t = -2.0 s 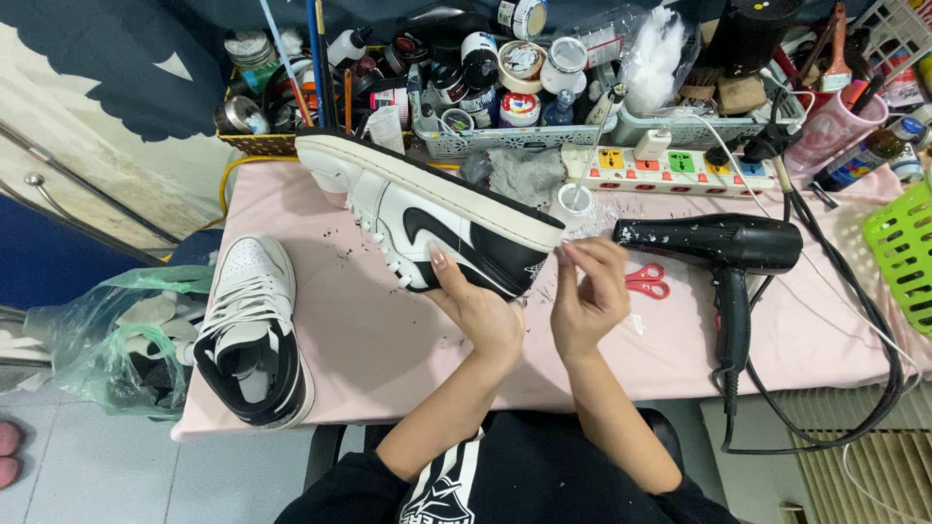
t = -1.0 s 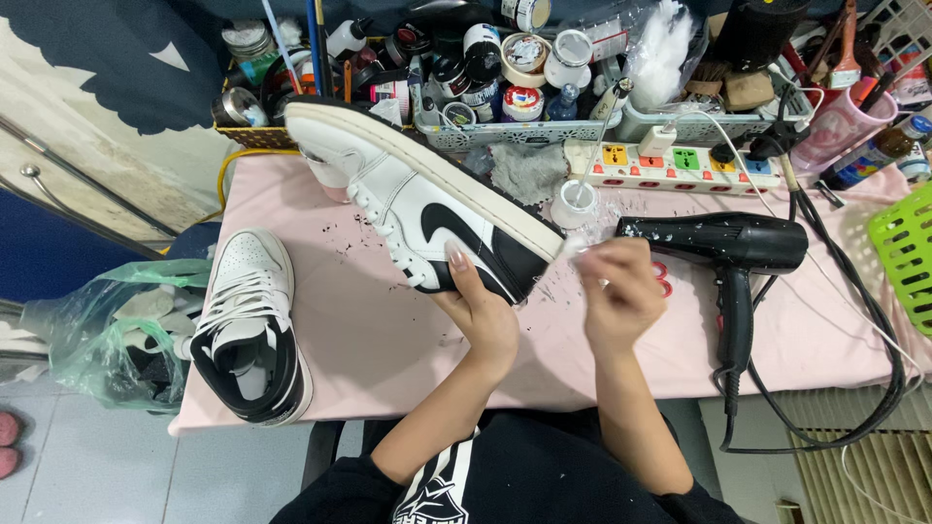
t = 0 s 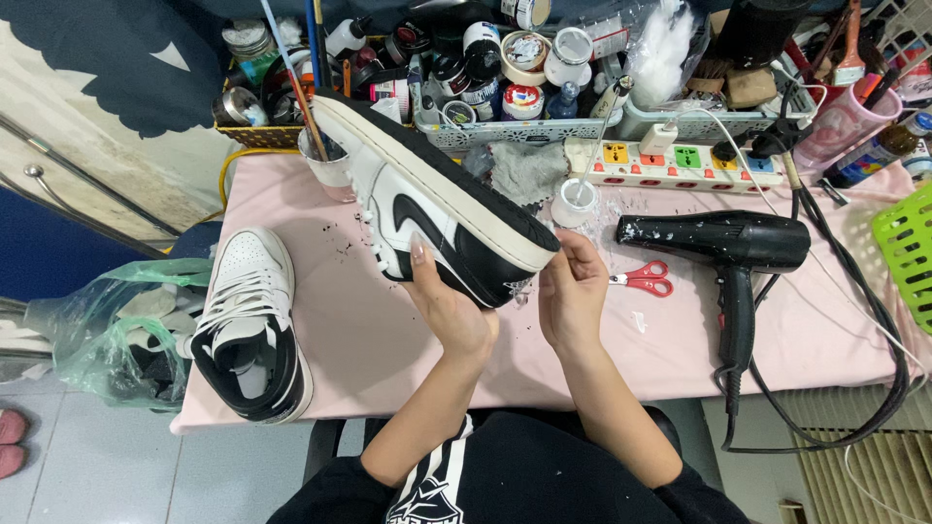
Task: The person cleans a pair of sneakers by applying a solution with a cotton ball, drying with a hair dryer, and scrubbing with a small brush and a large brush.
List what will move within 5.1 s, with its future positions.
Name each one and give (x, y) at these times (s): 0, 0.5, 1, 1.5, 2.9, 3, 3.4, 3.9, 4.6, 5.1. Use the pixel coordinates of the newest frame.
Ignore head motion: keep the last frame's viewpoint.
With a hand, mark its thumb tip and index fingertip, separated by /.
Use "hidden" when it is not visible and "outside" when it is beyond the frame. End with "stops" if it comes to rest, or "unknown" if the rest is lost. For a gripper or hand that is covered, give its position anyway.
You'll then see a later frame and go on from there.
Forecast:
white and black sneaker: (434, 207) (441, 185) (475, 178) (498, 184) (464, 186) (460, 197) (479, 223) (494, 229) (494, 236) (486, 239)
small white cotton ball: (546, 260) (536, 262) (527, 206) (560, 174) (543, 273) (548, 294) (545, 329) (514, 261) (557, 223) (593, 166)
left hand: (413, 251)/(411, 224) (467, 257)/(462, 231) (494, 268)/(493, 248) (515, 289)/(514, 265) (470, 261)/(466, 238) (451, 257)/(449, 233) (424, 259)/(458, 234) (477, 375)/(493, 337) (470, 376)/(494, 341) (469, 372)/(477, 362)
right hand: (556, 253)/(555, 240) (543, 269)/(548, 264) (532, 221)/(531, 210) (568, 188)/(575, 181) (543, 286)/(553, 282) (547, 298)/(560, 299) (544, 317)/(557, 331) (518, 271)/(530, 274) (563, 222)/(568, 226) (599, 177)/(607, 178)

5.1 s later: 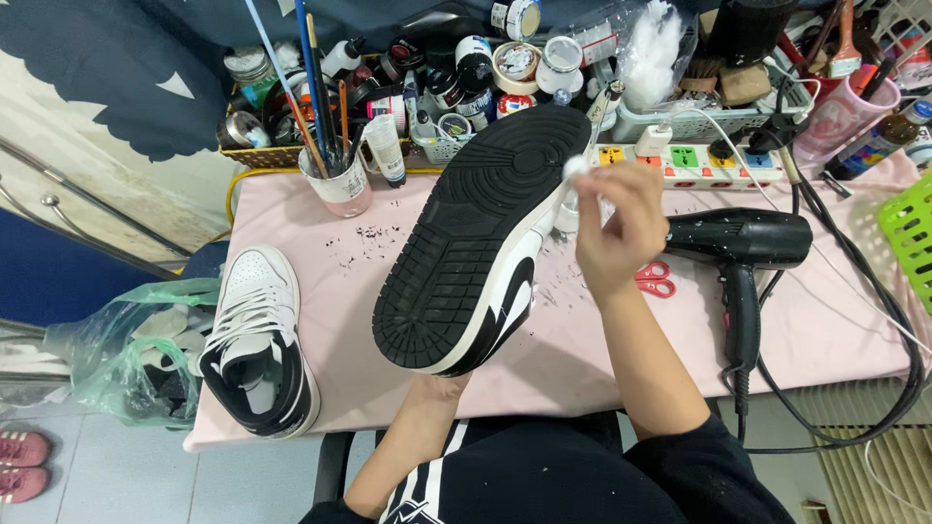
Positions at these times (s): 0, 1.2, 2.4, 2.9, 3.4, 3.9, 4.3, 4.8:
white and black sneaker: (481, 245) (474, 265) (447, 188) (416, 212) (413, 242) (409, 244) (405, 245) (485, 241)
small white cotton ball: (575, 169) (544, 110) (492, 287) (552, 265) hidden hidden hidden hidden
left hand: (467, 377)/(476, 366) (421, 298)/(433, 274) (451, 253)/(444, 233) (404, 252)/(401, 225) (408, 299)/(406, 277) (401, 304)/(403, 286) (395, 297)/(396, 276) (478, 280)/(474, 257)
right hand: (581, 179)/(588, 180) (558, 114)/(557, 107) (493, 296)/(498, 290) (568, 276)/(557, 260) (508, 199)/(495, 177) (506, 209)/(500, 193) (489, 222)/(484, 220) (524, 306)/(522, 271)

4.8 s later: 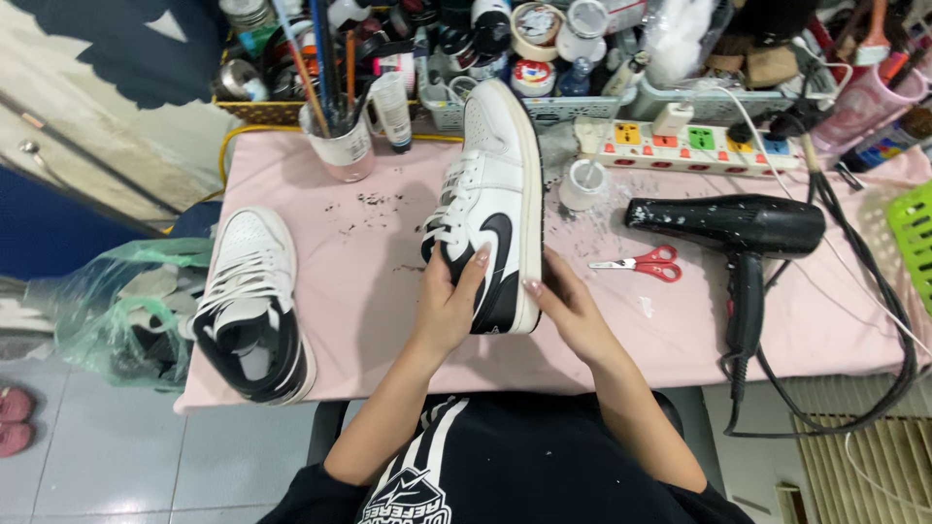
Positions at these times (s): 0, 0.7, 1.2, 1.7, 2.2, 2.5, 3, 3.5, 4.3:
white and black sneaker: (492, 213) (495, 213) (481, 217) (471, 228) (469, 226) (469, 227) (450, 211) (487, 203) (465, 236)
black hair dryer: (741, 233) (740, 227) (760, 240) (777, 162) (729, 230) (804, 153) (742, 202) (779, 148) (836, 55)
left hand: (484, 253)/(481, 229) (487, 252)/(482, 231) (473, 246)/(468, 222) (453, 264)/(452, 237) (452, 260)/(450, 235) (445, 261)/(444, 235) (433, 237)/(432, 219) (448, 293)/(446, 267) (416, 285)/(418, 249)
right hand: (529, 282)/(528, 245) (726, 277)/(750, 275) (733, 290)/(765, 268) (739, 228)/(776, 214) (718, 277)/(739, 258) (778, 231)/(810, 223) (720, 256)/(739, 249) (763, 232)/(795, 209) (808, 156)/(849, 136)

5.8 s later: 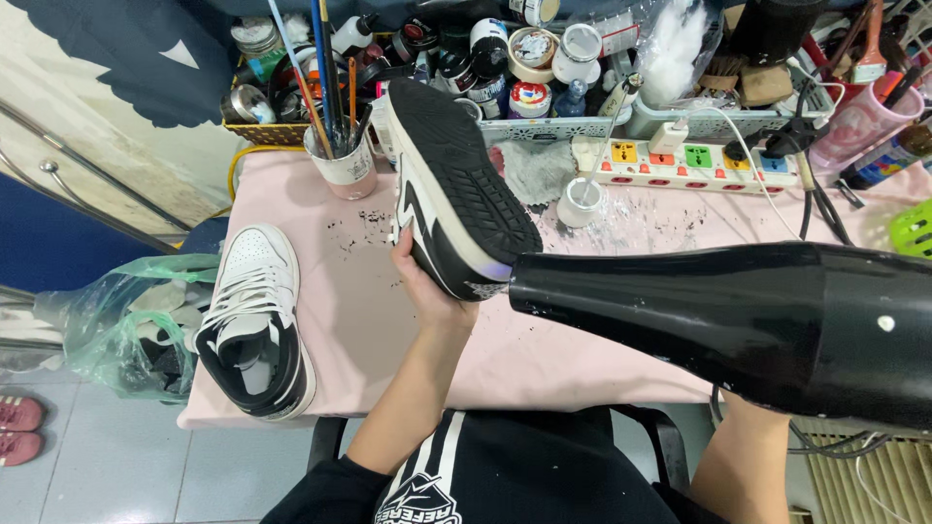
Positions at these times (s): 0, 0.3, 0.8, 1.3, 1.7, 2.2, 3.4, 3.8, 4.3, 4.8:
white and black sneaker: (457, 196) (446, 185) (469, 171) (445, 225) (443, 243) (431, 258) (454, 248) (474, 233) (464, 234) (460, 232)
black hair dryer: (757, 323) (764, 291) (799, 141) (776, 205) (728, 226) stops
small gray sandpaper piece: hidden hidden hidden hidden hidden hidden (600, 238) (597, 237) (580, 254) (498, 268)
left hand: (404, 235)/(434, 204) (434, 243)/(432, 219) (460, 281)/(457, 260) (440, 278)/(438, 259) (433, 280)/(432, 262) (420, 286)/(419, 268) (438, 267)/(438, 251) (463, 248)/(464, 233) (449, 249)/(453, 234) (443, 251)/(448, 233)
right hand: (718, 320)/(802, 284) (767, 319)/(834, 271) (781, 207)/(853, 195) (743, 256)/(779, 247) (719, 264)/(757, 259) (503, 206)/(502, 173) (610, 247)/(602, 234) (618, 241)/(603, 239) (576, 259)/(585, 267) (511, 281)/(521, 281)

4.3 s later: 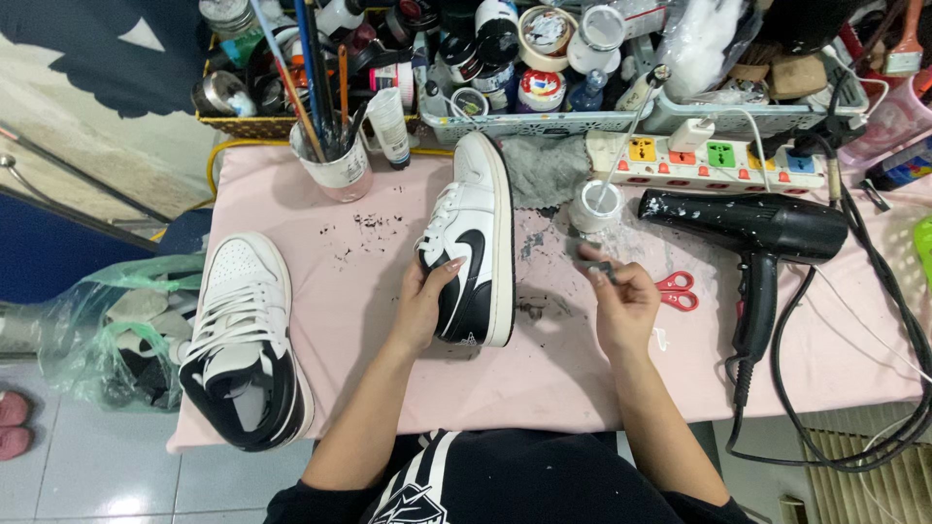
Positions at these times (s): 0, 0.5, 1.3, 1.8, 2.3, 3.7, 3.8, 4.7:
white and black sneaker: (470, 245) (466, 244) (462, 241) (466, 246) (469, 243) (500, 254) (502, 256) (496, 248)
small gray sandpaper piece: (597, 268) (510, 289) (549, 272) (508, 288) (508, 293) (523, 355) (531, 339) (520, 366)
left hand: (455, 262)/(458, 244) (448, 266)/(453, 243) (444, 262)/(448, 239) (445, 263)/(453, 244) (449, 266)/(455, 247) (468, 283)/(474, 256) (471, 282)/(477, 254) (467, 264)/(475, 243)
right hand: (593, 273)/(603, 282) (524, 303)/(535, 305) (560, 288)/(568, 287) (514, 308)/(521, 308) (510, 303)/(520, 308) (532, 333)/(543, 338) (549, 336)/(550, 334) (560, 365)/(538, 340)

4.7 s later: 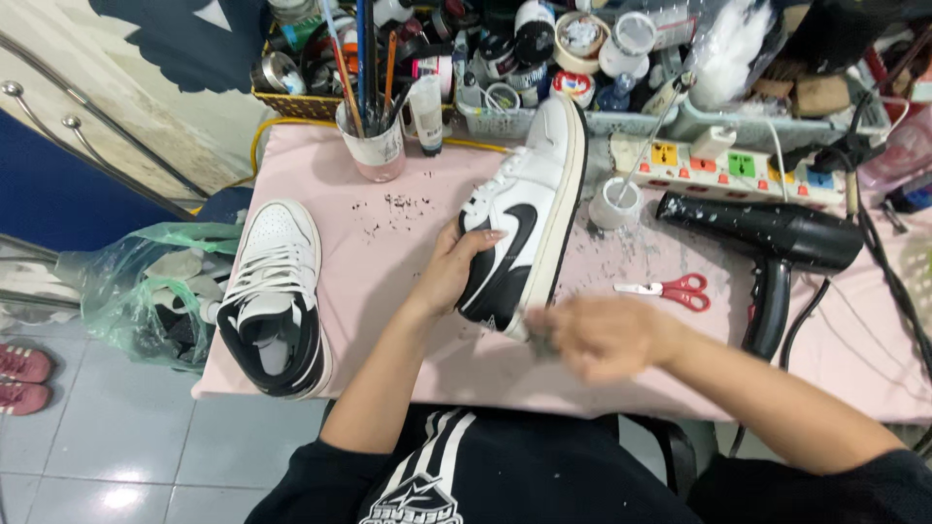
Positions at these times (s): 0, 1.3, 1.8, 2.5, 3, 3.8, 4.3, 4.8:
white and black sneaker: (524, 224) (523, 193) (463, 175) (540, 224) (529, 224) (492, 225) (470, 221) (502, 232)
small gray sandpaper piece: (537, 335) (613, 274) (617, 274) (635, 222) (590, 226) (610, 265) (620, 271) (555, 291)
left hand: (495, 236)/(504, 219) (522, 240)/(524, 221) (496, 253)/(496, 229) (500, 242)/(531, 232) (485, 232)/(501, 248) (488, 267)/(512, 277) (492, 279)/(521, 288) (480, 276)/(498, 284)
right hand: (576, 337)/(557, 312) (635, 283)/(637, 292) (635, 271)/(632, 287) (651, 246)/(658, 258) (614, 245)/(613, 255) (628, 263)/(625, 275) (639, 272)/(627, 274) (577, 302)/(575, 310)

